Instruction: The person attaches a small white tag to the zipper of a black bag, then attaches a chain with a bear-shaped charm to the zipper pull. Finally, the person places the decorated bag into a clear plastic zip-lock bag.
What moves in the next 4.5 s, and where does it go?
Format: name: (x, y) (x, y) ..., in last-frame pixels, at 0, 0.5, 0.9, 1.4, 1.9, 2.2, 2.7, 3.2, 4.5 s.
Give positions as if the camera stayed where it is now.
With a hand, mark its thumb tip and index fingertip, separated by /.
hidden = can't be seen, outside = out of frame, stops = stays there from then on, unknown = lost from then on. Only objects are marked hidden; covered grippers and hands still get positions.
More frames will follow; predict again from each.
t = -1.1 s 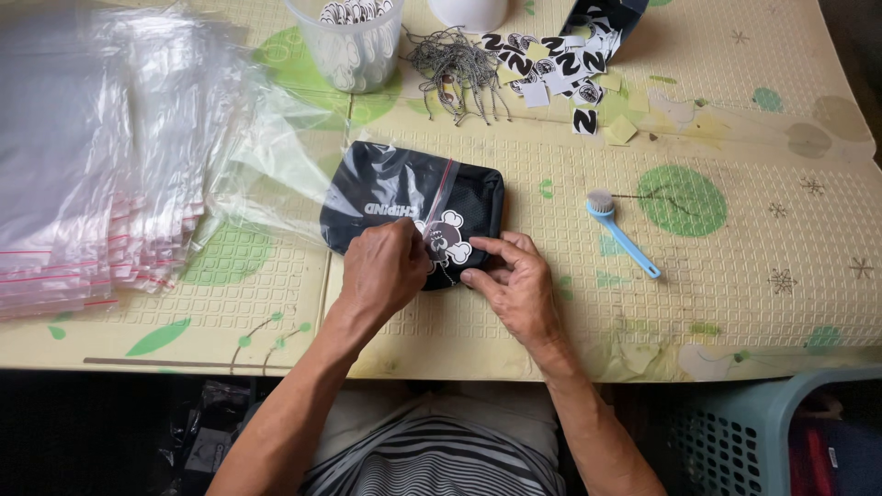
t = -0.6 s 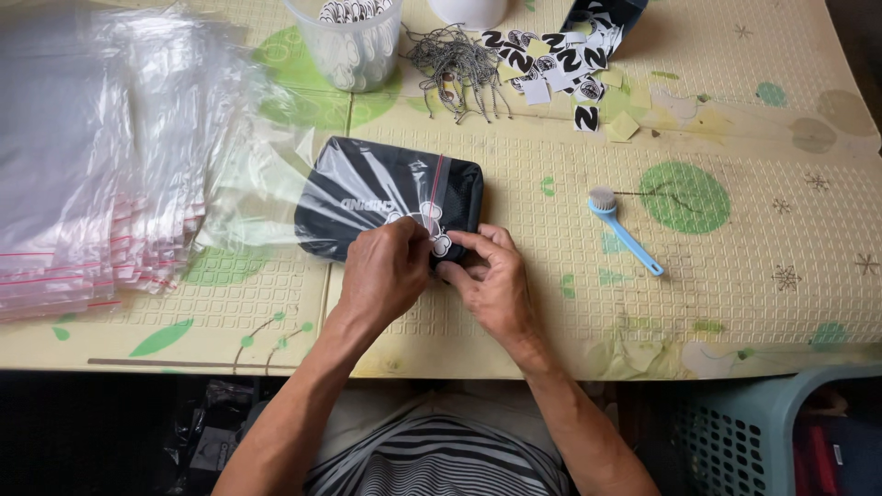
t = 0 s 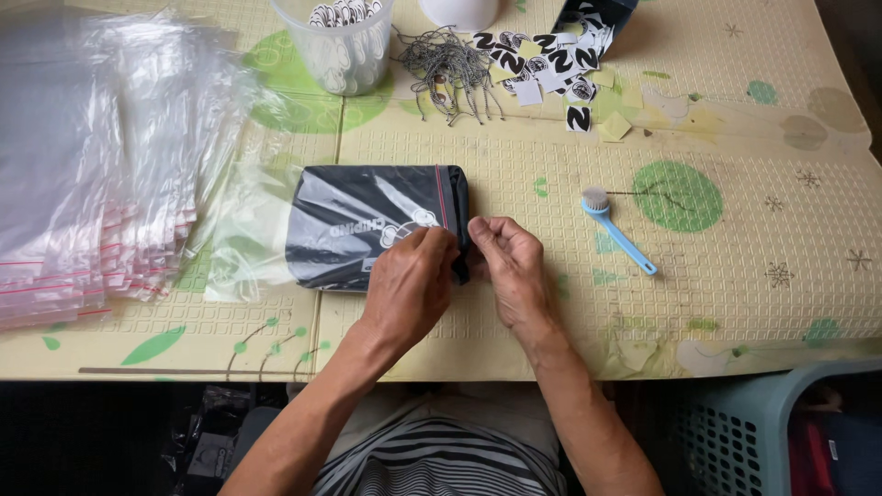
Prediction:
black CHIPIND pouch with bear charm: (376, 227) (388, 238) (383, 240) (411, 236) (428, 230) (423, 229) (428, 229) (423, 229) (394, 214)
clear plastic zip-lock bag: (331, 229) (349, 242) (347, 248) (371, 236) (390, 233) (388, 232) (387, 232) (388, 233) (404, 222)
left hand: (450, 254)/(448, 254) (297, 199)/(263, 190) (218, 224)/(199, 215) (273, 209)/(246, 185) (290, 211)/(266, 191) (294, 213)/(269, 192) (294, 216)/(265, 193) (296, 212)/(267, 193) (302, 208)/(311, 199)
right hand: (473, 220)/(467, 228) (446, 217)/(468, 215) (433, 216)/(451, 222) (482, 201)/(492, 215) (489, 194)/(498, 200) (495, 187)/(500, 190) (480, 175)/(491, 185) (488, 174)/(492, 181) (499, 204)/(509, 204)

